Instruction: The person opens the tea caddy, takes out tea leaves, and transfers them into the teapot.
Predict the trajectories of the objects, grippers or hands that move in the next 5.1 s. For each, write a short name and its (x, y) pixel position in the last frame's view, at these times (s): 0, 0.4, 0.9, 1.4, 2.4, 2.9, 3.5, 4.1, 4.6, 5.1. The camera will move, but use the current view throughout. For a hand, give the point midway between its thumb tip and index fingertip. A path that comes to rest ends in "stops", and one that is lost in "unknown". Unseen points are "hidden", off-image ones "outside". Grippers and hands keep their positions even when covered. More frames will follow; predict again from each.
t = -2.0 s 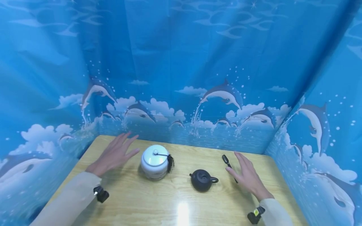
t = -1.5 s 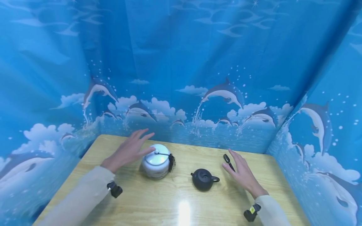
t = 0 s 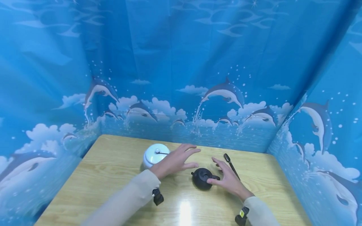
small dark teapot lid: (203, 175) (203, 175) (203, 175) (204, 175) (202, 175) (202, 173) (198, 175) (188, 183) (181, 188) (178, 188)
left hand: (200, 158) (204, 164) (207, 173) (208, 176) (207, 173) (207, 171) (201, 174) (189, 182) (181, 187) (179, 188)
right hand: (210, 168) (207, 171) (206, 174) stops

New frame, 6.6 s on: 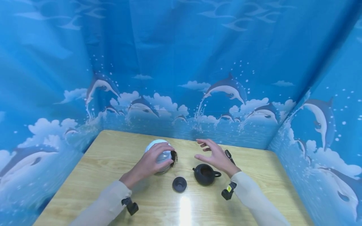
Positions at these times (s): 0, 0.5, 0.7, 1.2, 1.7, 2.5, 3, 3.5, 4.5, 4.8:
left hand: (172, 156) (163, 148) (161, 147) (158, 148) stops
right hand: (195, 148) (187, 143) (185, 142) (179, 140) (170, 141) (158, 141) (154, 143) (154, 147) stops

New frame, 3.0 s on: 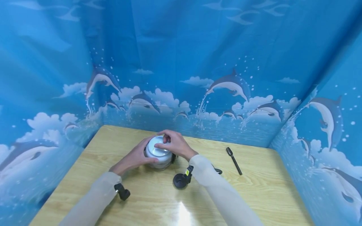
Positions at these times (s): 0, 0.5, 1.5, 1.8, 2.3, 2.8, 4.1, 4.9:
white ceramic caddy lid with tassel: (159, 146) (159, 146) (159, 146) (159, 145) (159, 145) (159, 144) (163, 146) (164, 168)
right hand: (155, 140) (155, 144) (156, 144) (157, 143) (158, 143) (157, 142) (162, 145) (163, 167)

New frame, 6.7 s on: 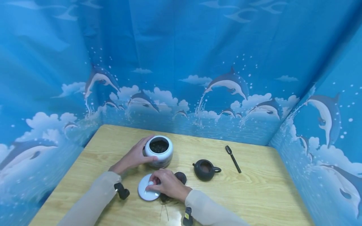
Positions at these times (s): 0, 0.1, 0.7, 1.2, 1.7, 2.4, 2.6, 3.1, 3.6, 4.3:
right hand: (147, 187) (147, 187) (151, 182) (166, 167) (188, 154) (220, 151) (227, 152) (235, 158) (236, 165) (237, 166)

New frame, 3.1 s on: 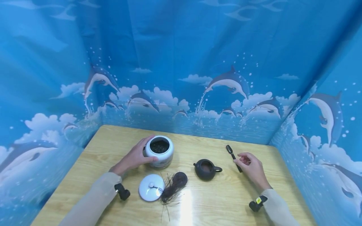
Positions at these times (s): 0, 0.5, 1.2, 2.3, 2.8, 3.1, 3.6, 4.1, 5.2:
dark long-handled tea scoop: (234, 158) (234, 158) (231, 160) (226, 146) (210, 139) (202, 136) (186, 134) (173, 137) (169, 141)
right hand: (236, 158) (237, 165) (238, 165) (234, 146) (219, 139) (211, 135) (196, 132) (181, 134) (170, 140)

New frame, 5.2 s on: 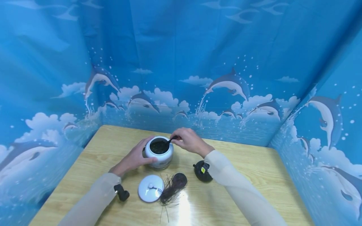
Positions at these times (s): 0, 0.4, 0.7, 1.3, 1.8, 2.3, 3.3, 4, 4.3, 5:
dark long-handled tea scoop: (169, 141) (169, 143) (168, 143) (168, 144) (170, 144) (173, 142) (180, 139) (197, 137) (205, 140) (216, 153)
right hand: (170, 141) (168, 144) (168, 144) (168, 144) (169, 143) (177, 140) (190, 137) (208, 136) (216, 139) (227, 153)

